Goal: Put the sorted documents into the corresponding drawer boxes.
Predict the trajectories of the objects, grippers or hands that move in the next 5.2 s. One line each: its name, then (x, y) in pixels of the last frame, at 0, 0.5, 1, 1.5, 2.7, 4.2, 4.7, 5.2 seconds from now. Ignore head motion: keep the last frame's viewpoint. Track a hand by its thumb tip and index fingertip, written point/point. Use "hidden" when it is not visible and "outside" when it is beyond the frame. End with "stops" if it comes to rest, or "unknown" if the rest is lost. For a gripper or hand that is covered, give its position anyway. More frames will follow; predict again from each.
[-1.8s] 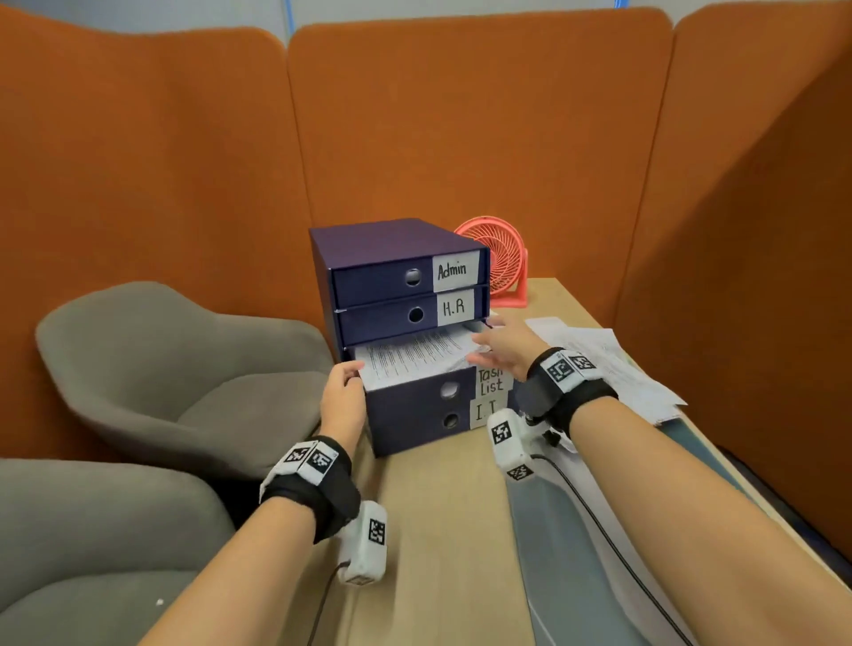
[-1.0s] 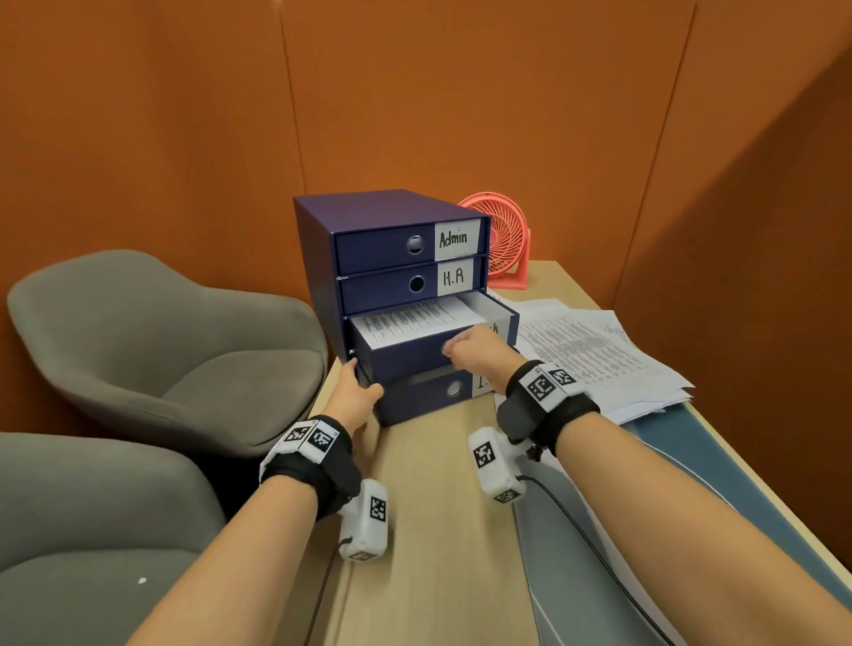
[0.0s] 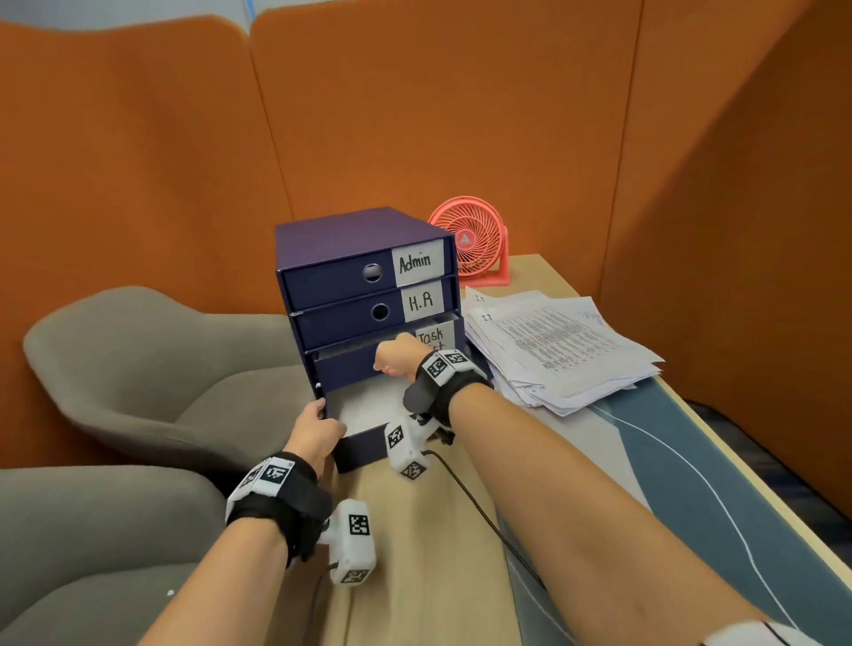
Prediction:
purple drawer labeled I.T: (375, 437) (401, 430) stops
stack of printed I.T papers: (559, 344) (559, 344) (546, 342) (550, 350) outside (819, 613) (758, 606) outside
left hand: (341, 431)/(328, 404) (385, 360)/(372, 320) (539, 365)/(485, 363) (536, 370)/(517, 373) outside (534, 438)/(516, 393) (535, 510)/(520, 472) outside/(502, 608)
right hand: (387, 361)/(385, 367) (489, 336)/(484, 323) (605, 356)/(639, 338) (612, 391)/(629, 381) outside/(721, 633) outside/(775, 425) (738, 631)/(701, 528) outside

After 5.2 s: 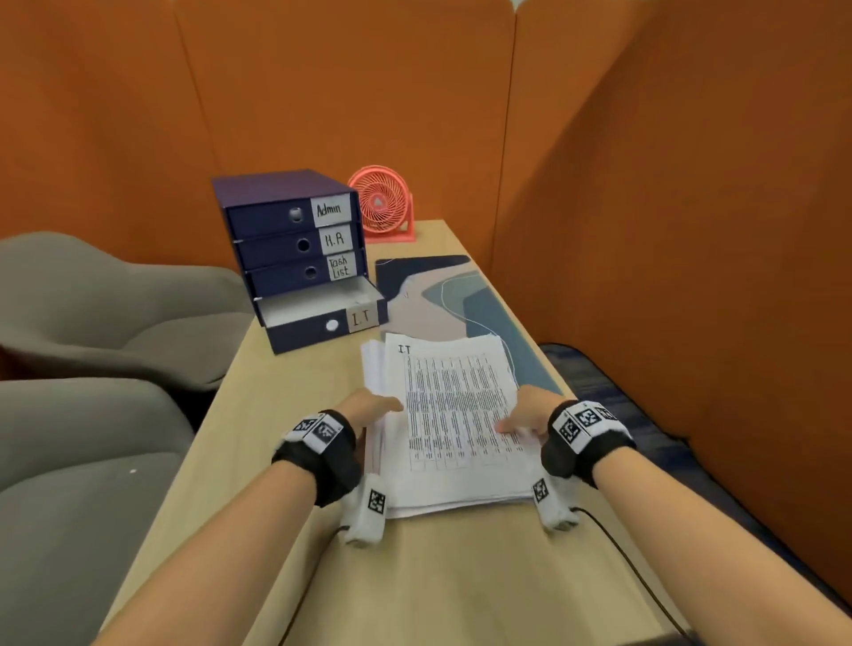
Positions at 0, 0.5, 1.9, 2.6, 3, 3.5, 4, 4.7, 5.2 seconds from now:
stack of printed I.T papers: (450, 416) (448, 418) (445, 324) (408, 328) (408, 385) (412, 328) (391, 315) (332, 283) (293, 283)
left hand: (400, 406)/(376, 404) (416, 404)/(384, 384) (402, 334)/(398, 334) (293, 322)/(294, 305) (287, 357)/(291, 344) (282, 318)/(285, 296) (270, 309)/(276, 308) (257, 314)/(260, 309) (311, 275)/(317, 281)
right hand: (492, 429)/(515, 422) (484, 439)/(500, 420) (474, 321)/(480, 306) (507, 339)/(503, 322) (499, 342)/(493, 329) (511, 294)/(508, 282) (471, 297)/(470, 286) (404, 244)/(405, 224) (348, 264)/(327, 258)

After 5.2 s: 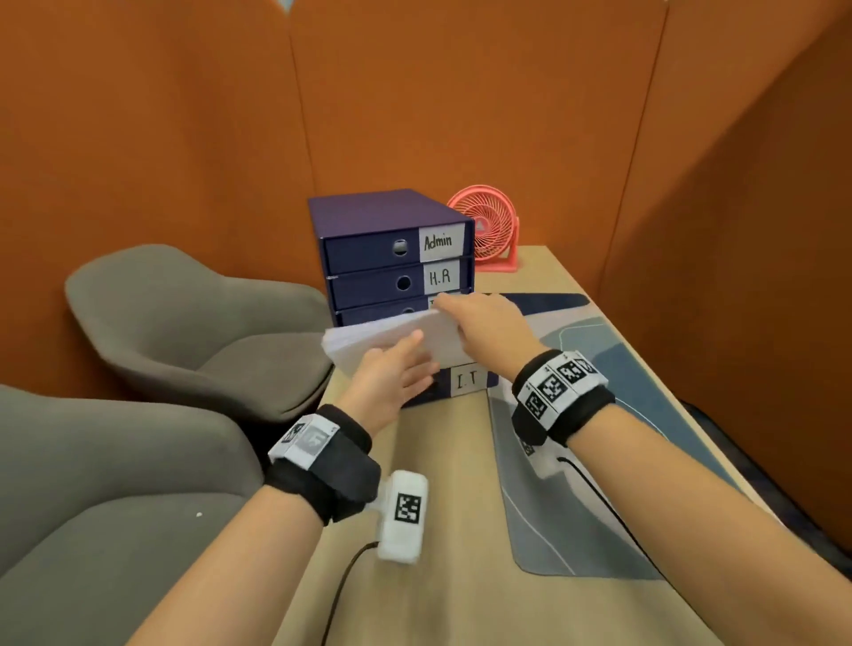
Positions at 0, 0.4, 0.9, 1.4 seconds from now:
purple drawer labeled I.T: (450, 382) (450, 382) (396, 361) (404, 343)
left hand: (421, 334)/(426, 340) (364, 260)/(357, 228) (373, 259)/(363, 229) (376, 276)/(364, 231)
right hand: (468, 321)/(440, 310) (455, 358)/(436, 358) (423, 362)/(427, 367) (438, 357)/(434, 363)

